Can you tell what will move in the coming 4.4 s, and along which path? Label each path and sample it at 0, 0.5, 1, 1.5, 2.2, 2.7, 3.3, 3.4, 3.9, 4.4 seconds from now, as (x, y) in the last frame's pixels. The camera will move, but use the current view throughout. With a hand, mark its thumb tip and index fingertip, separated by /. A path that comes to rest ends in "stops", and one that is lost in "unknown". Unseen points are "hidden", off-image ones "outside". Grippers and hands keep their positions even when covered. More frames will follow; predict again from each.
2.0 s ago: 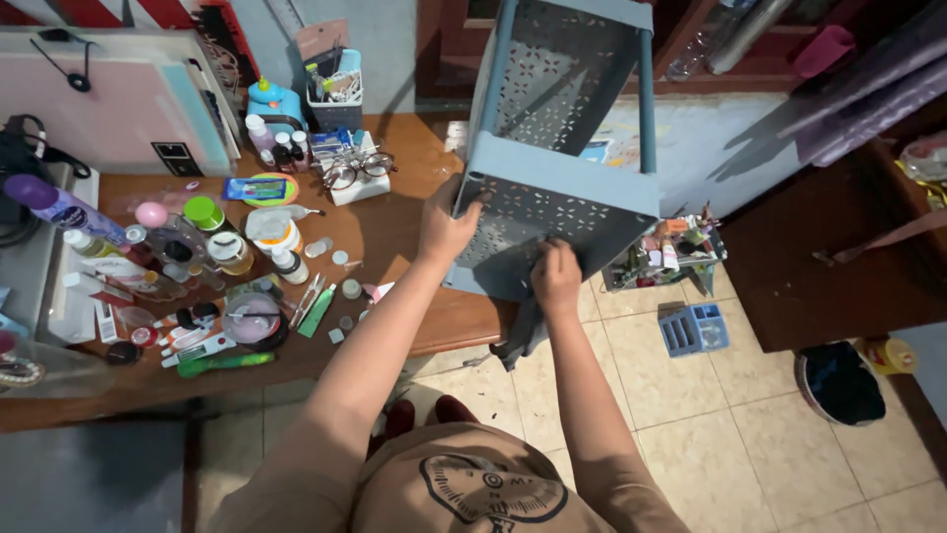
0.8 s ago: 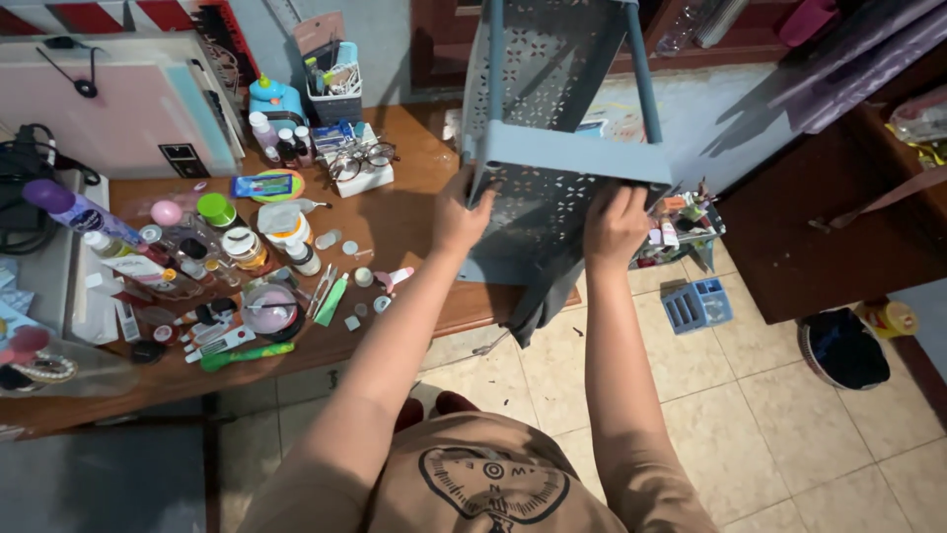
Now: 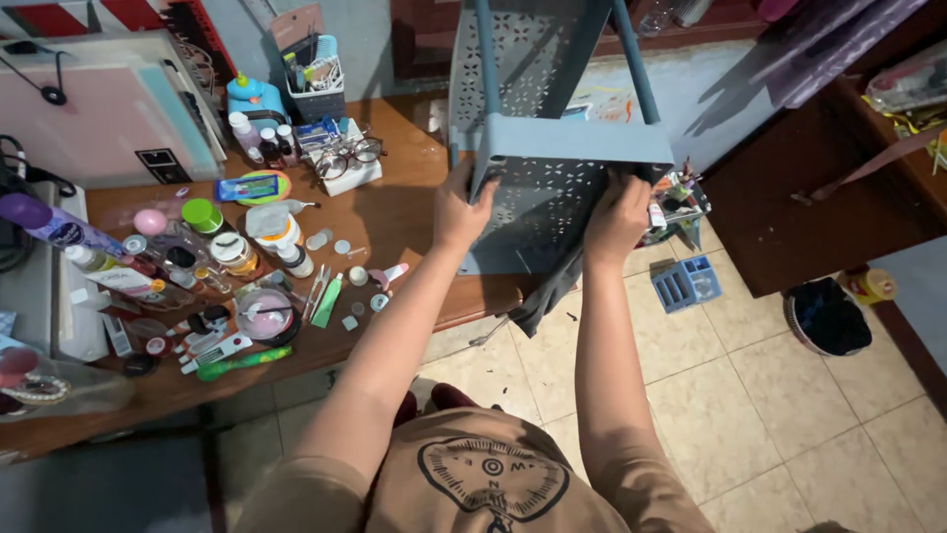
blue-grey perforated plastic shelf rack: (559, 136) (555, 138) (551, 141) (552, 147) (553, 146) (548, 141) (532, 131) (533, 131) (529, 137) (523, 142)
dark grey cleaning cloth: (553, 281) (550, 272) (534, 303) (556, 283) (543, 289) (533, 297) (529, 309) (528, 308) (514, 294) (465, 293)
left hand: (496, 178)/(485, 165) (493, 179)/(480, 173) (487, 182)/(475, 178) (487, 186)/(474, 179) (490, 180)/(478, 172) (487, 176)/(473, 175) (475, 170)/(459, 170) (472, 171)/(454, 171) (441, 238)/(424, 211) (422, 267)/(410, 225)
right hand: (615, 174)/(619, 176) (600, 187)/(608, 190) (549, 231)/(558, 239) (604, 193)/(608, 179) (591, 197)/(624, 163) (579, 217)/(602, 180) (544, 221)/(550, 217) (545, 219)/(555, 213) (531, 195)/(538, 185) (450, 194)/(447, 183)

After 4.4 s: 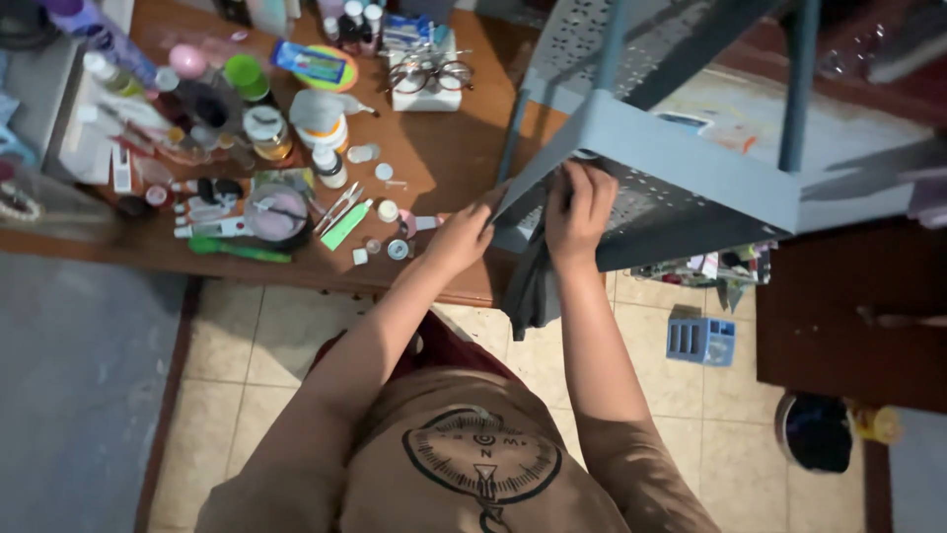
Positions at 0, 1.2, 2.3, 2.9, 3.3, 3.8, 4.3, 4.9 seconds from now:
blue-grey perforated plastic shelf rack: (663, 148) (661, 134) (665, 134) (664, 136) (663, 132) (666, 127) stops
dark grey cleaning cloth: (531, 281) (508, 285) (507, 278) (492, 287) (488, 289) (489, 290) (504, 277) (552, 300)
left hand: (491, 227)/(501, 180) (489, 226)/(506, 177) (485, 232)/(503, 180) (492, 228)/(504, 180) (491, 229)/(502, 184) (491, 228)/(497, 203) (477, 285)/(500, 259) (552, 320)/(547, 303)
right hand: (564, 172)/(569, 161) (515, 209)/(514, 198) (544, 182)/(551, 180) (506, 213)/(516, 216) (499, 232)/(501, 228) (506, 231)/(504, 224) (527, 262)/(541, 254) (574, 286)/(584, 280)

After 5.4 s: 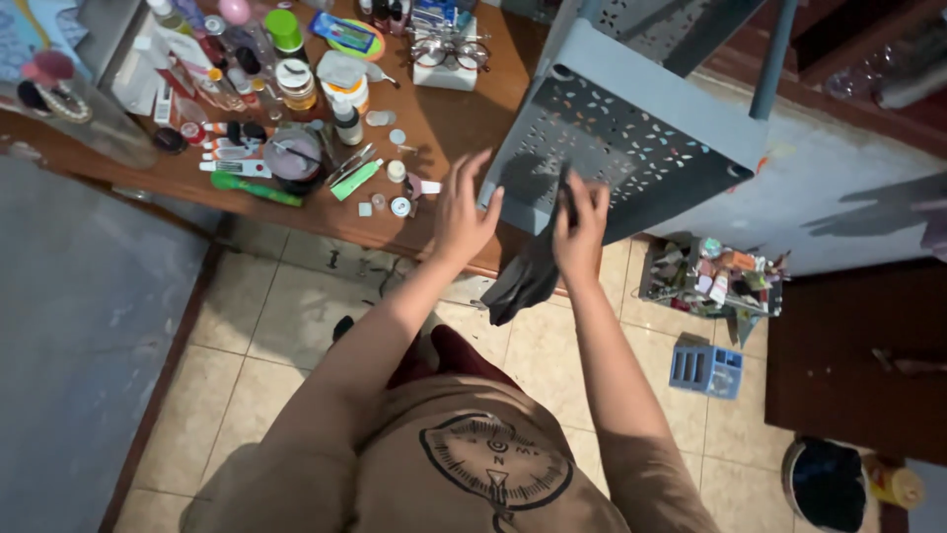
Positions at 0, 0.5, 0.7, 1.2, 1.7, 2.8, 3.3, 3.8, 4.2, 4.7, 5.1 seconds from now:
dark grey cleaning cloth: (530, 269) (532, 251) (530, 253) (524, 257) (521, 264) (527, 265) (533, 257) (517, 279) (509, 258) (517, 253) (532, 274)
left hand: (500, 188)/(483, 154) (502, 166)/(493, 171) (503, 169)/(492, 176) (501, 169)/(490, 174) (502, 170)/(489, 179) (507, 166)/(495, 171) (505, 205)/(502, 165) (533, 240)/(533, 232) (526, 200)/(525, 192) (482, 184)/(482, 176) (547, 248)/(549, 208)
right hand: (562, 198)/(569, 174) (572, 142)/(569, 125) (532, 154)/(563, 126) (531, 180)/(529, 156) (521, 214)/(511, 191) (536, 201)/(521, 172) (570, 216)/(565, 183) (534, 258)/(552, 236) (525, 273)/(532, 271) (572, 262)/(568, 267) (581, 245)/(570, 249)

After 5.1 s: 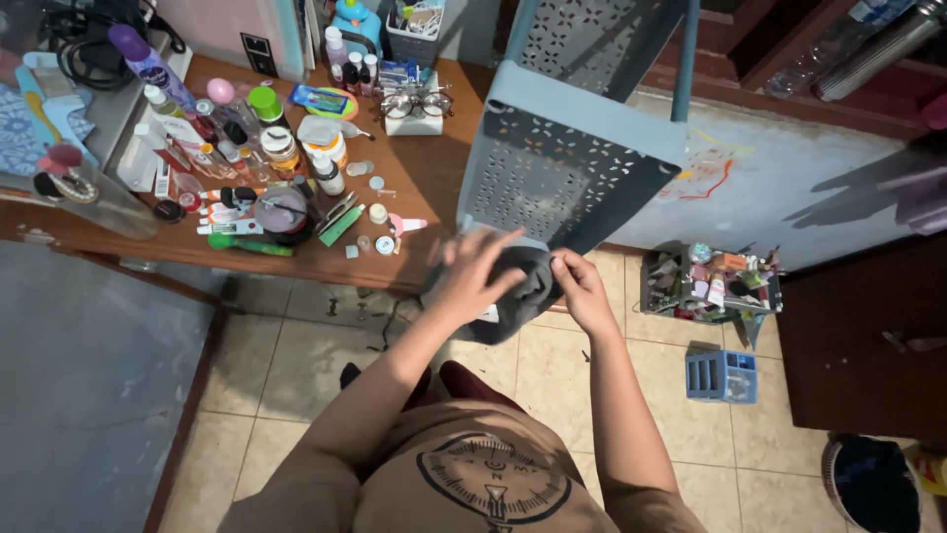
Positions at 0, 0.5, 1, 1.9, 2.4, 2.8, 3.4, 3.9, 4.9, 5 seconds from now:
dark grey cleaning cloth: (511, 293) (492, 287) (529, 277) (521, 262) (519, 288) (514, 265) (519, 253) (509, 269) (532, 259) (536, 254)
left hand: (518, 265)/(515, 229) (496, 228)/(489, 220) (487, 223)/(458, 191) (480, 185)/(475, 186) (482, 186)/(484, 161) (501, 182)/(487, 158) (500, 175)/(492, 165) stops
right hand: (554, 260)/(545, 266) (512, 310)/(508, 306) (559, 238)/(568, 219) (521, 193)/(508, 174) (506, 245)/(498, 230) (521, 214)/(521, 200) (539, 179)/(547, 174) (511, 227)/(517, 225) (563, 180)/(569, 176) (573, 168)/(581, 170)

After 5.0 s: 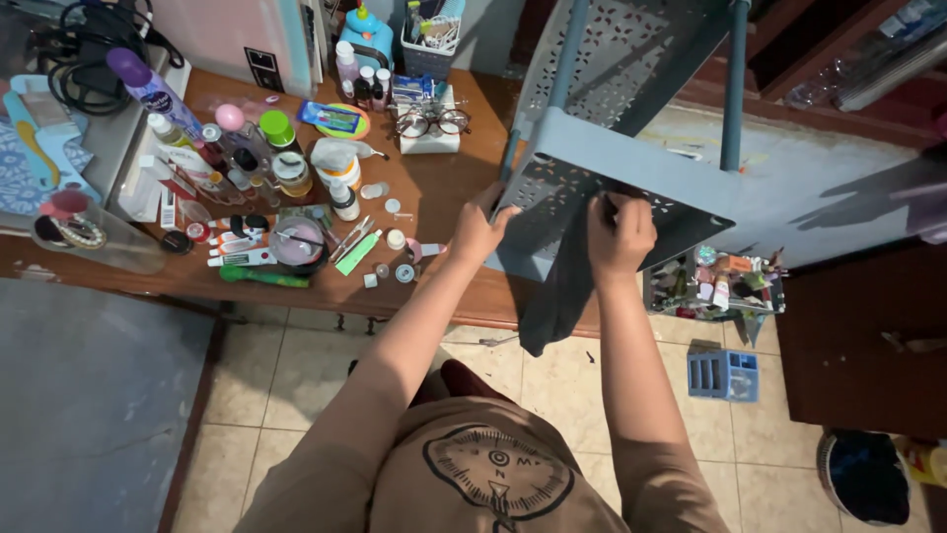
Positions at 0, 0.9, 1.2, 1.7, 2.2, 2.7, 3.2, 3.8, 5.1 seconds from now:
dark grey cleaning cloth: (564, 284) (525, 294) (527, 297) (545, 284) (540, 293) (527, 299) (528, 299) (528, 299) (552, 289)
right hand: (600, 194)/(610, 198) (526, 253)/(537, 249) (534, 259)/(542, 254) (571, 223)/(580, 219) (567, 228)/(576, 223) (543, 256)/(552, 257) (544, 263)/(549, 257) (543, 264)/(551, 259) (594, 220)/(604, 213)

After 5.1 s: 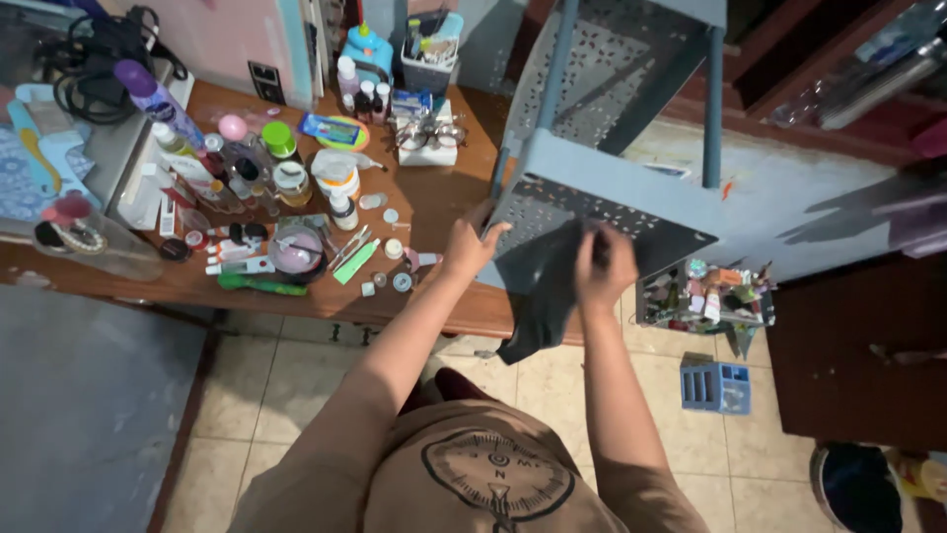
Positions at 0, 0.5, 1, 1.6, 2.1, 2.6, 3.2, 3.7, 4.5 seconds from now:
dark grey cleaning cloth: (547, 299) (539, 304) (523, 318) (539, 309) (528, 306) (511, 324) (508, 339) (550, 311) (553, 306)
left hand: (510, 223)/(499, 205) (509, 222)/(498, 207) (506, 225)/(497, 209) (500, 311)/(504, 270) (481, 309)/(484, 278) (482, 313)/(484, 282) (483, 311)/(485, 280) (507, 311)/(513, 284) (506, 318)/(508, 284)
right hand: (589, 232)/(598, 225) (581, 236)/(584, 237) (539, 280)/(541, 277) (576, 257)/(576, 246) (553, 237)/(551, 221) (510, 280)/(504, 266) (509, 294)/(507, 271) (585, 268)/(575, 245) (596, 244)/(600, 220)

